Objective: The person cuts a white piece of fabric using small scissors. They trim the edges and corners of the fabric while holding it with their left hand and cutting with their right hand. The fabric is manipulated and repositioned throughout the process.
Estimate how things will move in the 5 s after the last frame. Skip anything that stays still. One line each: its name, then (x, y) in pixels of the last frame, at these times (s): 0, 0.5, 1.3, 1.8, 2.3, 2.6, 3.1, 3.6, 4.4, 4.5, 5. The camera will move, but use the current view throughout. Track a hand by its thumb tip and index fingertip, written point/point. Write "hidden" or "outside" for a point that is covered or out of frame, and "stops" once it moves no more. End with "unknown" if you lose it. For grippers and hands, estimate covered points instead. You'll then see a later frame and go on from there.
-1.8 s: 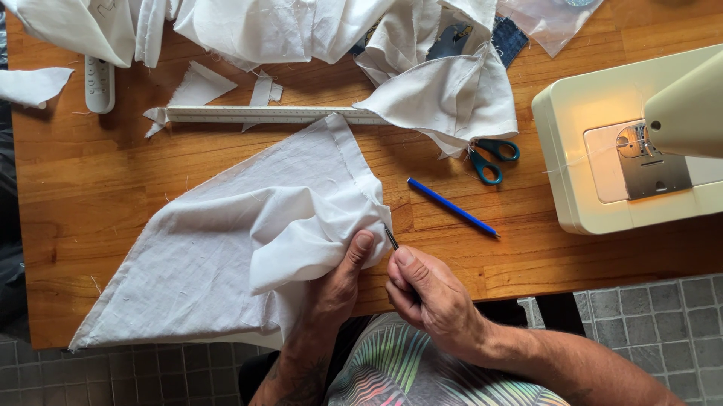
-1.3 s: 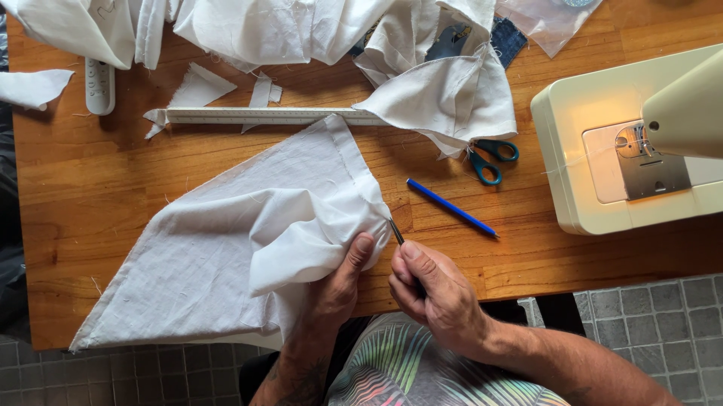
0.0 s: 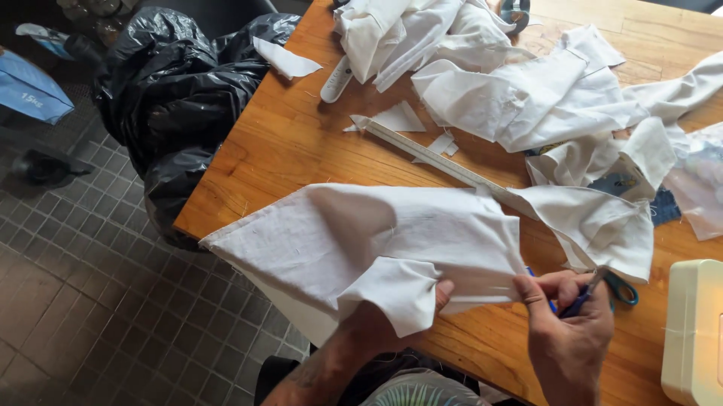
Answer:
white fabric piece: (373, 248) (383, 251) (338, 249) (342, 255) (355, 260) (360, 261) (354, 257) (353, 258) (354, 258) (350, 261) (349, 265)
small blue thread snips: (582, 297) (585, 288) (554, 319) (584, 315) (573, 307) (576, 305) (486, 298) (481, 298) (484, 297) (485, 296) (507, 295)
left hand: (413, 254)/(411, 230) (387, 380)/(397, 405) (462, 328)/(442, 292) (503, 331)/(474, 308) (485, 311)/(452, 298) (481, 297)/(456, 297) (474, 287)/(456, 295) (473, 287)/(449, 292) (475, 289)/(467, 294) stops
right hand: (525, 278)/(559, 303) (515, 274)/(559, 295) (489, 310)/(525, 332) (506, 301)/(529, 314) (505, 299)/(533, 316) (533, 294)/(549, 312) (489, 318)/(493, 352) (487, 316)/(493, 352) (489, 310)/(491, 349) (491, 308)/(494, 349) (493, 310)/(501, 335)

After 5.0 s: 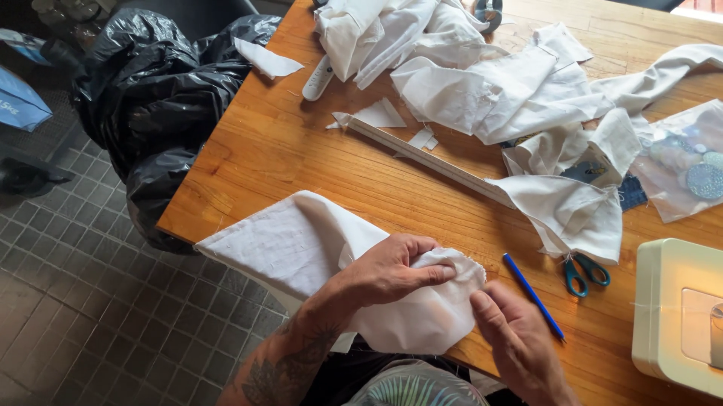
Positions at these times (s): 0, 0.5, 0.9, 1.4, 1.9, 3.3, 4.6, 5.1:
white fabric piece: (333, 257) (345, 256) (347, 255) (346, 254) (345, 256) (386, 252) (371, 241) (368, 241)
small blue thread snips: (487, 280) (509, 277) (523, 271) (473, 290) (469, 285) (512, 284) (528, 303) (474, 305)
left hand: (455, 273)/(444, 281) (462, 293)/(451, 289) (462, 290)/(445, 289) (461, 277)/(435, 282) (460, 283)/(433, 287) (368, 190)/(374, 164) (462, 282)/(456, 288) (463, 294)/(451, 294)
right hand: (473, 296)/(482, 319) (474, 274)/(474, 275) (492, 268)/(489, 271) (480, 303)/(471, 326) (476, 296)/(474, 325) (488, 279)/(484, 281) (510, 301)/(505, 311) (478, 319)/(484, 351)

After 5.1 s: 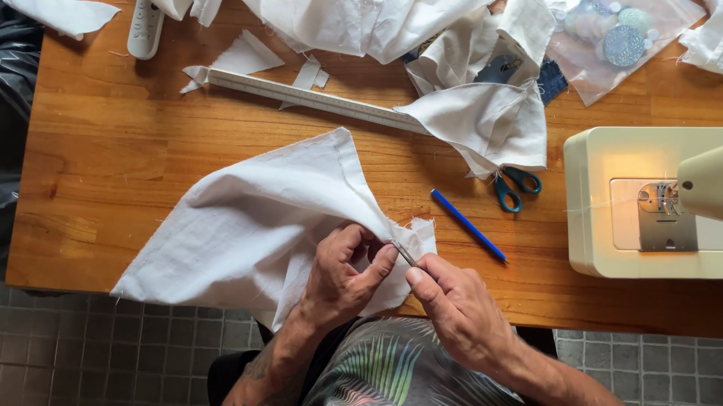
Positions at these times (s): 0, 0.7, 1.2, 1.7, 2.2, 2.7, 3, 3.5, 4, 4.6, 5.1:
white fabric piece: (271, 226) (273, 224) (275, 223) (272, 226) (272, 229) (272, 226) (270, 226) (269, 227) (271, 226) (272, 236) (270, 240)
small blue thread snips: (408, 257) (411, 261) (407, 250) (424, 220) (437, 224) (430, 221) (420, 229) (404, 242) (402, 237) (436, 214) (416, 215)
left hand: (393, 250)/(382, 252) (393, 248)/(378, 254) (394, 249)/(379, 253) (398, 249)/(381, 257) (405, 249)/(380, 261) (392, 230)/(378, 257) (393, 238)/(379, 248) (391, 238)/(385, 241) (391, 237)/(378, 247) (390, 237)/(385, 244) (382, 229)/(381, 245)
right hand: (413, 273)/(427, 299) (409, 274)/(425, 299) (408, 262)/(428, 295) (396, 228)/(401, 227) (401, 225)/(401, 228) (402, 222)/(401, 228) (421, 252)/(418, 268) (409, 257)/(416, 287) (407, 253)/(420, 282) (400, 228)/(415, 210) (395, 218)/(400, 228)

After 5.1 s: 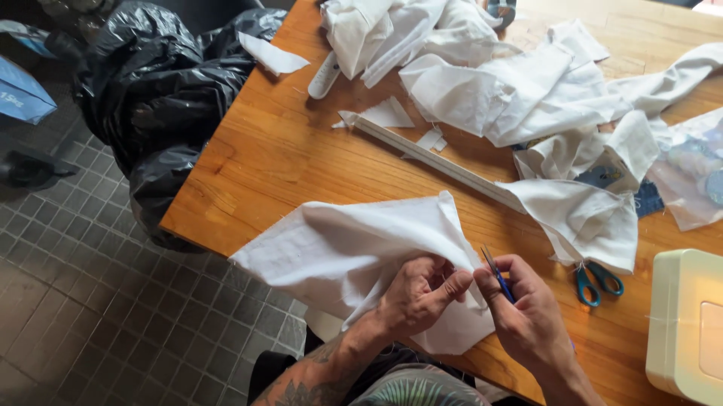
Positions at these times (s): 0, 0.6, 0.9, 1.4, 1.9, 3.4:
white fabric piece: (367, 257) (371, 259) (370, 259) (369, 265) (367, 269) (361, 270)
left hand: (471, 276)/(461, 292) (470, 278)/(449, 288) (471, 279)/(449, 282) (481, 301)/(455, 293) (472, 285)/(442, 277) (469, 283)/(464, 273)

